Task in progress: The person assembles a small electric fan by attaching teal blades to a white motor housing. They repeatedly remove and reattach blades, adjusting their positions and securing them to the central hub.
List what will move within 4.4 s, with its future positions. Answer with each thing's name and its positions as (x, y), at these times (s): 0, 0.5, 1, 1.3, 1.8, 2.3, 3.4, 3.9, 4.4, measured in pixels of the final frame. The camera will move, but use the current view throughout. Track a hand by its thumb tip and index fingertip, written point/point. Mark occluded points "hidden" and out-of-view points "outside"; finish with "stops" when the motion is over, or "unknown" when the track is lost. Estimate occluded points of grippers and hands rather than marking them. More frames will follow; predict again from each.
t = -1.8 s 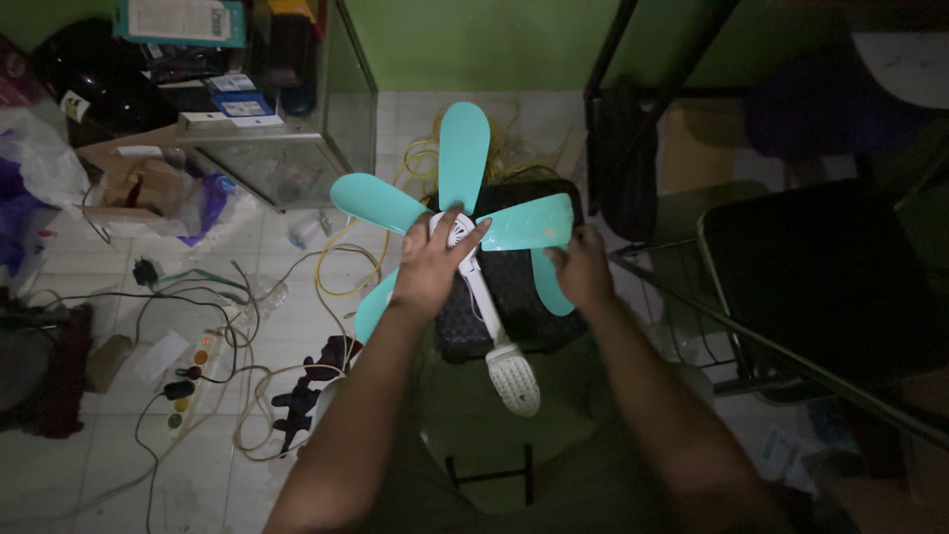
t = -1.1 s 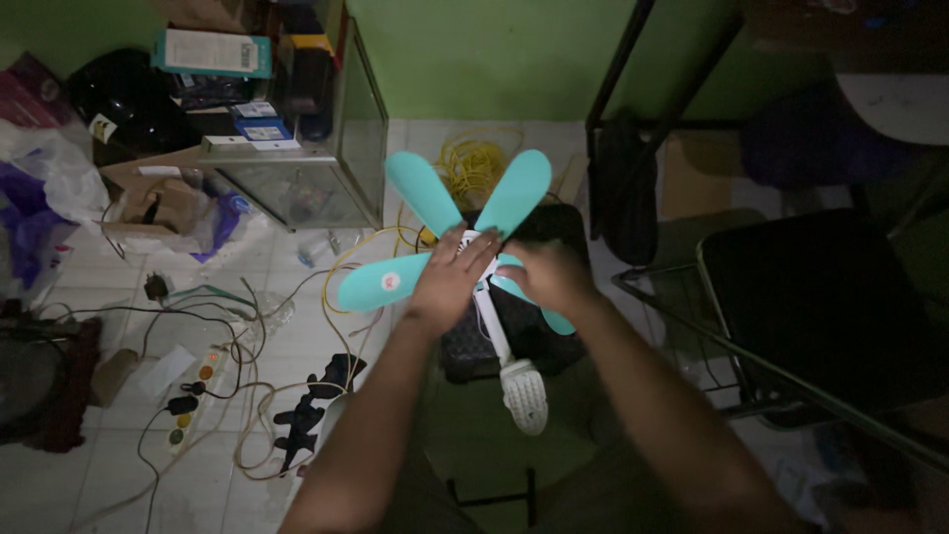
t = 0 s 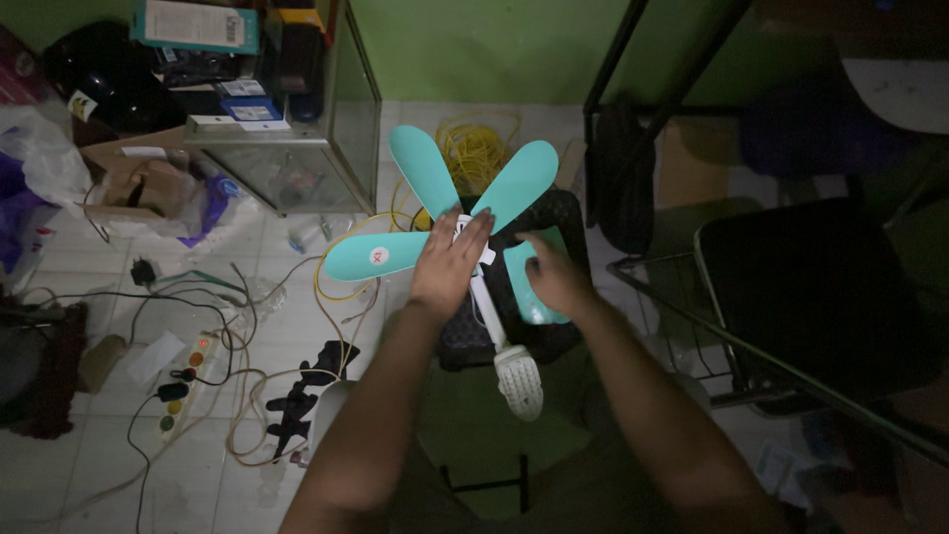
teal blade with round sticker: (375, 257) (378, 254) (376, 252) (380, 231) (395, 190) (400, 186) (410, 182) (405, 184) (403, 186)
plain teal fan blade: (517, 184) (512, 175) (514, 183) (559, 212) (555, 255) (548, 266) (541, 282) (591, 256) (593, 258)
plain teal fan blade: (423, 169) (425, 167) (429, 167) (454, 163) (492, 163) (499, 168) (507, 177) (502, 174) (500, 172)
left hand: (457, 254)/(487, 214) (465, 254)/(489, 214) (470, 253)/(491, 216) (471, 261)/(496, 236) (461, 255)/(480, 218) (465, 255)/(483, 224) (470, 258)/(486, 235) stops
right hand: (530, 266)/(524, 240) (516, 267)/(516, 242) (519, 260)/(517, 250) (510, 234)/(506, 209) (497, 252)/(498, 231) (489, 252)/(486, 236) (496, 259)/(492, 242) (573, 217)/(573, 194) (591, 235)/(598, 213)

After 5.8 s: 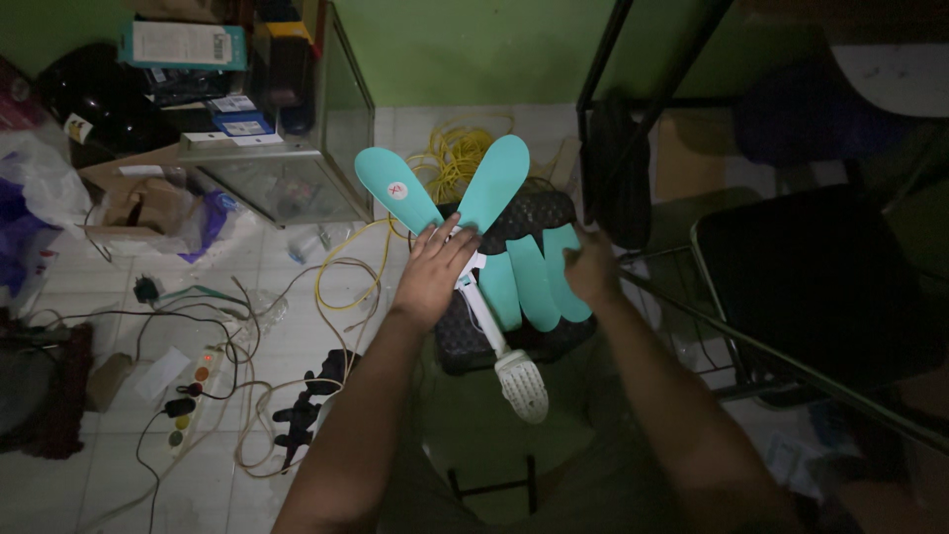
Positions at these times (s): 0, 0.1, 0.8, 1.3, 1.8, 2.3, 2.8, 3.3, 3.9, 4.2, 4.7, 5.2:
white clip fan body: (480, 309) (480, 309) (477, 310) (475, 309) (476, 308) (475, 307) (476, 309) (465, 300) (421, 356) (417, 369) (424, 367) (429, 371)
teal blade with round sticker: (397, 190) (397, 190) (443, 169) (474, 176) (479, 177) (481, 178) (489, 184) (472, 178) (460, 216) (456, 224) (437, 221) (442, 231)
plain teal fan blade: (566, 273) (565, 273) (575, 248) stops
plain teal fan blade: (495, 181) (495, 181) (515, 217) (500, 256) (498, 264) (498, 268) (499, 280) (507, 298) (527, 386) (514, 372) (511, 327) (494, 297)
left hand: (457, 264)/(475, 240) (457, 263)/(475, 240) (454, 270)/(476, 248) (457, 281)/(453, 216) (450, 267)/(458, 218) (447, 268)/(459, 221) (447, 265)/(462, 222) (427, 269)/(447, 219) (413, 314)/(430, 262) (402, 324)/(424, 275) (408, 331)/(413, 278) (413, 335)/(419, 284)
right hand: (567, 252)/(576, 223) (566, 252)/(576, 224) (496, 236)/(484, 203) (477, 255)/(476, 236) (480, 259)/(474, 239) (480, 261)/(474, 242) (480, 265)/(471, 245) (490, 274)/(477, 248) (516, 314)/(510, 295) (536, 326)/(537, 277) (511, 293)/(520, 288) (497, 273)/(502, 264)

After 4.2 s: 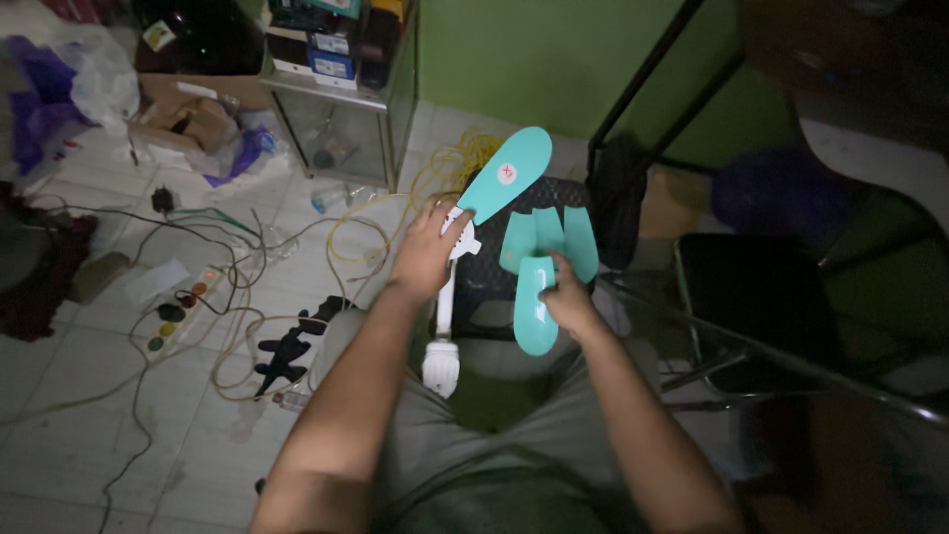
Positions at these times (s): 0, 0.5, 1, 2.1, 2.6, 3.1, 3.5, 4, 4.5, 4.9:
white clip fan body: (445, 297) (453, 294) (455, 300) (483, 305) (488, 313) (480, 321) (484, 325) (487, 327) (453, 316) (466, 323)
teal blade with round sticker: (506, 175) (496, 169) (496, 180) (560, 196) (571, 219) (572, 250) (575, 257) (575, 266) (630, 281) (582, 224)
plain teal fan blade: (535, 304) (518, 276) (501, 260) (513, 248) stops
left hand: (438, 257)/(471, 212) (442, 263)/(462, 212) (444, 269)/(464, 221) (479, 275)/(506, 234) (479, 287)/(498, 244) (480, 296)/(499, 258) (474, 301)/(497, 260) (481, 291)/(502, 265) (415, 286)/(428, 253) (426, 298)/(450, 267)
right hand: (544, 294)/(551, 252) (524, 265)/(531, 265) (513, 248)/(517, 244) (518, 256)/(500, 217) (513, 266)/(487, 226) (509, 272)/(501, 257) (513, 269)/(500, 258) (518, 274)/(500, 262) (584, 274)/(563, 256) (566, 223)/(551, 205)

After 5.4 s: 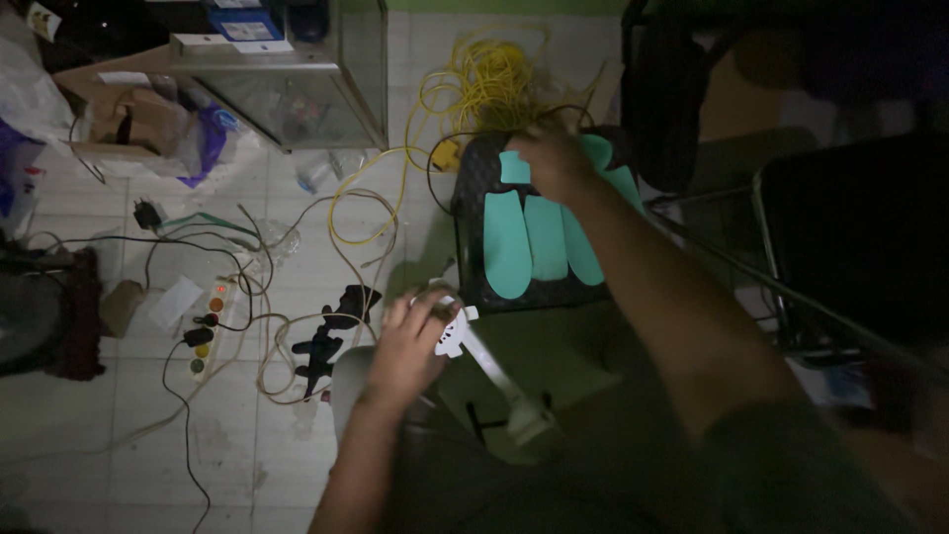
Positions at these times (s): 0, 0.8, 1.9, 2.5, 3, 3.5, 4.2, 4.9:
white clip fan body: (482, 359) (512, 340) (538, 301) (515, 287) (553, 282) (559, 285) (559, 287) (562, 297)
left hand: (440, 354)/(455, 307) (473, 314)/(498, 277) (548, 289)/(493, 227) (527, 265)/(524, 255) (563, 274)/(558, 247) (569, 291)/(554, 255) (564, 326)/(545, 274) (588, 334)/(565, 276)
right hand: (531, 159)/(513, 152) (519, 276)/(517, 252) (538, 337)/(524, 292) (531, 297)/(519, 282) (582, 260)/(607, 194) (578, 264)/(595, 206) (616, 255)/(648, 191) (621, 247)/(603, 221)

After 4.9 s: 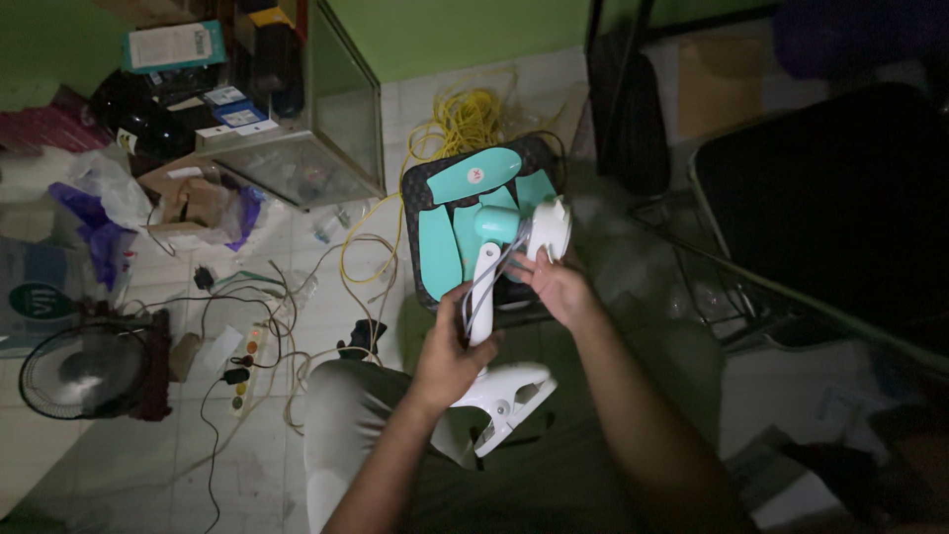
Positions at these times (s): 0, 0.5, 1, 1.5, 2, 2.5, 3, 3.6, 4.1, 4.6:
white clip fan body: (483, 309) (484, 304) (467, 303) (440, 336) (432, 323) (450, 344) (454, 340) (453, 341) (446, 348) (460, 346)
plain teal fan blade: (535, 191) (535, 191) (535, 191) (535, 191) (535, 191) (539, 225) (561, 210) (498, 275) (477, 287) (465, 285)
left hand: (500, 340)/(472, 287) (502, 336)/(474, 281) (487, 323)/(459, 293) (452, 335)/(455, 332) (442, 329)/(459, 324) (463, 356)/(474, 353) (466, 352)/(471, 347) (466, 356)/(463, 338) (460, 370)/(451, 339) (438, 336)/(418, 266)
right hand: (543, 256)/(528, 235) (545, 249)/(526, 231) (511, 284)/(527, 216) (489, 318)/(490, 234) (497, 304)/(492, 279) (548, 228)/(575, 204) (579, 215)/(590, 207) (504, 290)/(497, 275) (480, 300)/(468, 273) (471, 295)/(467, 276)

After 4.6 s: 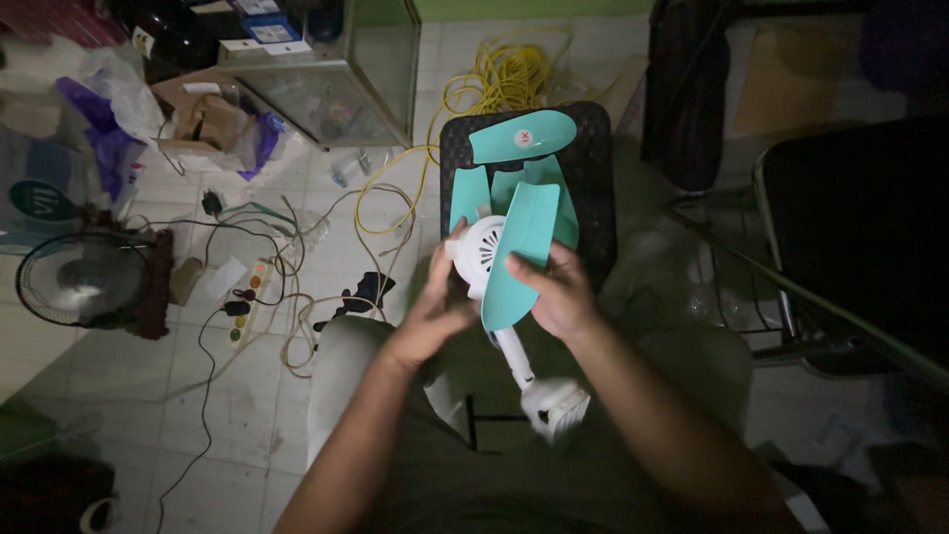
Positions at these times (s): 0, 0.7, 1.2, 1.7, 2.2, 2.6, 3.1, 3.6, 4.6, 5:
white clip fan body: (497, 319) (488, 309) (517, 347) (513, 347) (507, 360) (492, 371) stops
plain teal fan blade: (520, 255) (563, 241) (535, 276) (525, 288) (556, 277) (560, 311) (552, 319) (557, 323) stops
left hand: (476, 306)/(460, 225) (453, 242)/(467, 229) (464, 257)/(499, 252) (484, 298)/(461, 235) (494, 329)/(499, 249) (480, 326)/(475, 243) (481, 325)/(469, 239) (481, 323)/(471, 240) stops
right hand: (514, 265)/(512, 244) (556, 254)/(564, 207) (534, 295)/(530, 284) (529, 305)/(515, 289) (549, 285)/(541, 268) (553, 310)/(552, 288) (548, 320)/(555, 310) stops

